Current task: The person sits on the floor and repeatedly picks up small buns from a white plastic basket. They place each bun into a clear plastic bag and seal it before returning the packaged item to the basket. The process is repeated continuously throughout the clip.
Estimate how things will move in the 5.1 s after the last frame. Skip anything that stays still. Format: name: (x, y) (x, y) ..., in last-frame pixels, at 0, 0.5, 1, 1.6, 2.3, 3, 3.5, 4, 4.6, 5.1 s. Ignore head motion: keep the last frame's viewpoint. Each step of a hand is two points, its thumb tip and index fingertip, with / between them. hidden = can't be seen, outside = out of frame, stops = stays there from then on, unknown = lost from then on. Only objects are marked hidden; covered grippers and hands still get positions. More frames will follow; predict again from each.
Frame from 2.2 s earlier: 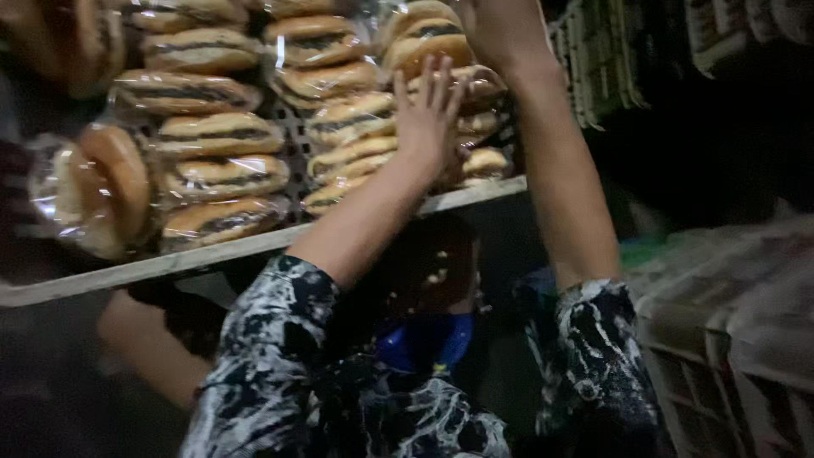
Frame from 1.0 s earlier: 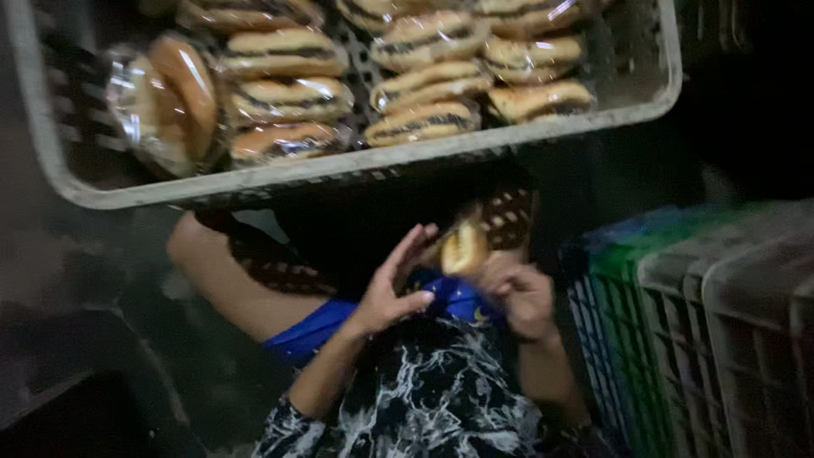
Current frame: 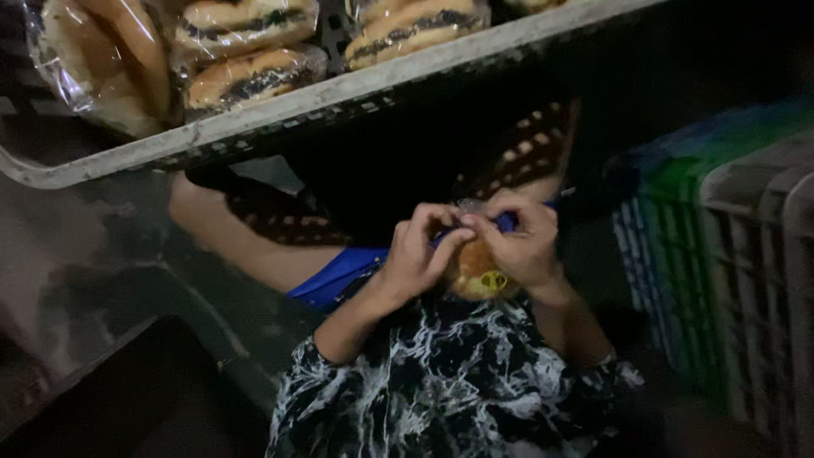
bagged bun with dark filling: (481, 267) (466, 272) (470, 240) (477, 178) outside outside outside stops
bagged bun with dark filling: outside outside outside outside outside outside outside (492, 209) (463, 235) (479, 275)
left hand: (458, 232)/(448, 216) (458, 259)/(457, 249) (470, 232)/(462, 221) (470, 180)/(461, 164) (543, 34)/outside outside outside (446, 214)/(449, 171) (454, 219)/(458, 216) (458, 219)/(450, 207)
right hand: (468, 219)/(480, 207) (468, 259)/(464, 244) (552, 159)/(564, 161) (554, 201)/(544, 198) (563, 73)/outside unknown

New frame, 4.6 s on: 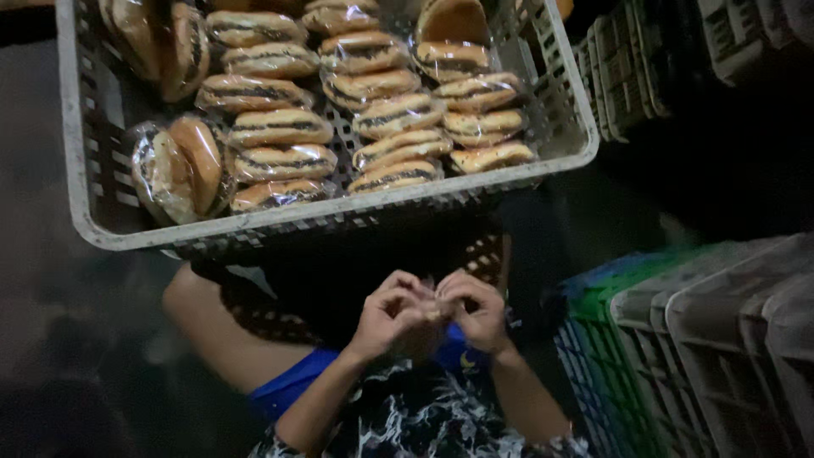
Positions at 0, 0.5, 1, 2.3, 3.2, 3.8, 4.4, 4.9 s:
bagged bun with dark filling: (427, 321) (443, 359) (412, 359) (424, 279) (543, 16) (471, 65) (467, 49) (467, 49)
bagged bun with dark filling: (452, 22) (452, 22) (452, 22) (452, 22) (452, 22) (452, 22) (478, 32) (462, 241)
left hand: (420, 308)/(422, 306) (422, 311)/(415, 301) (398, 338)/(403, 339) (415, 285)/(411, 273) (534, 35)/outside (476, 86)/(466, 70) (463, 42)/(463, 38) (447, 276)/(447, 272)
right hand: (445, 308)/(442, 298) (428, 304)/(427, 297) (412, 352)/(412, 330) (506, 319)/(505, 322) (512, 130)/(522, 102) (534, 110)/(535, 115) (541, 108)/(540, 117) (530, 244)/(465, 250)

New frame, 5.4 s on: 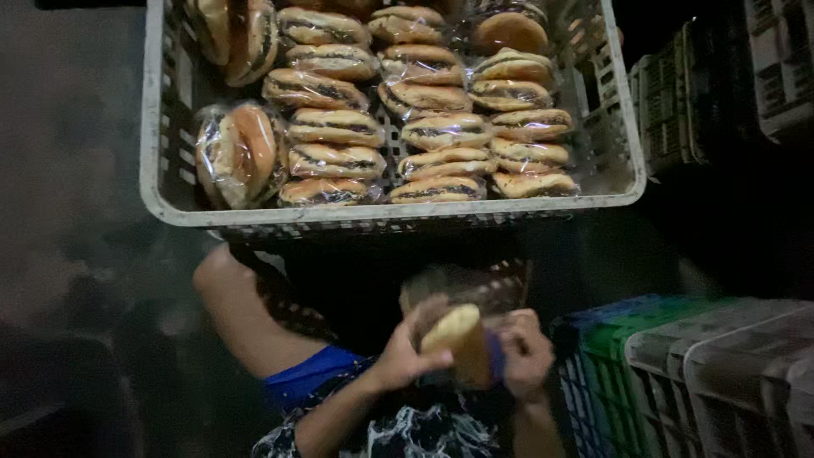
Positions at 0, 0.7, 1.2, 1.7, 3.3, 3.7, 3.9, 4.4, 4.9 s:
bagged bun with dark filling: (460, 341) (433, 345) (446, 371) (419, 369) (467, 248) (553, 29) (504, 77) (503, 61) (500, 31)
bagged bun with dark filling: (510, 32) (510, 32) (510, 32) (510, 32) (510, 32) (510, 32) (541, 39) (616, 56) (448, 304)
left hand: (446, 353)/(441, 303) (428, 329)/(425, 317) (437, 335)/(424, 318) (416, 362)/(418, 355) (481, 255)/(463, 224) (549, 46)/(549, 27) (516, 58)/(521, 34) (566, 54)/(582, 41) (448, 326)/(431, 277)
right hand: (505, 334)/(501, 340) (453, 322)/(447, 315) (438, 316)/(444, 315) (423, 371)/(428, 347) (466, 250)/(458, 231) (547, 159)/(553, 153) (571, 149)/(562, 154) (633, 161)/(575, 141) (481, 288)/(478, 285)

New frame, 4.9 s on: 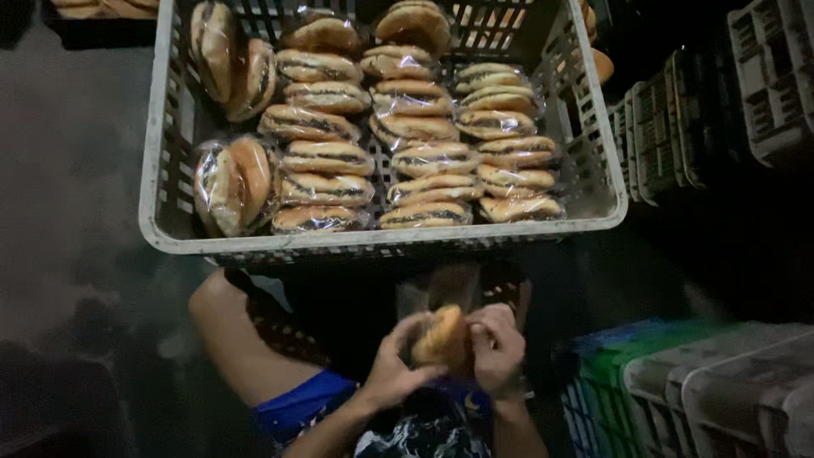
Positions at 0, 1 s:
bagged bun with dark filling: (443, 338) (414, 375)
left hand: (442, 362)/(427, 310) (415, 344)/(413, 335)
right hand: (475, 323)/(472, 320) (425, 355)/(420, 336)

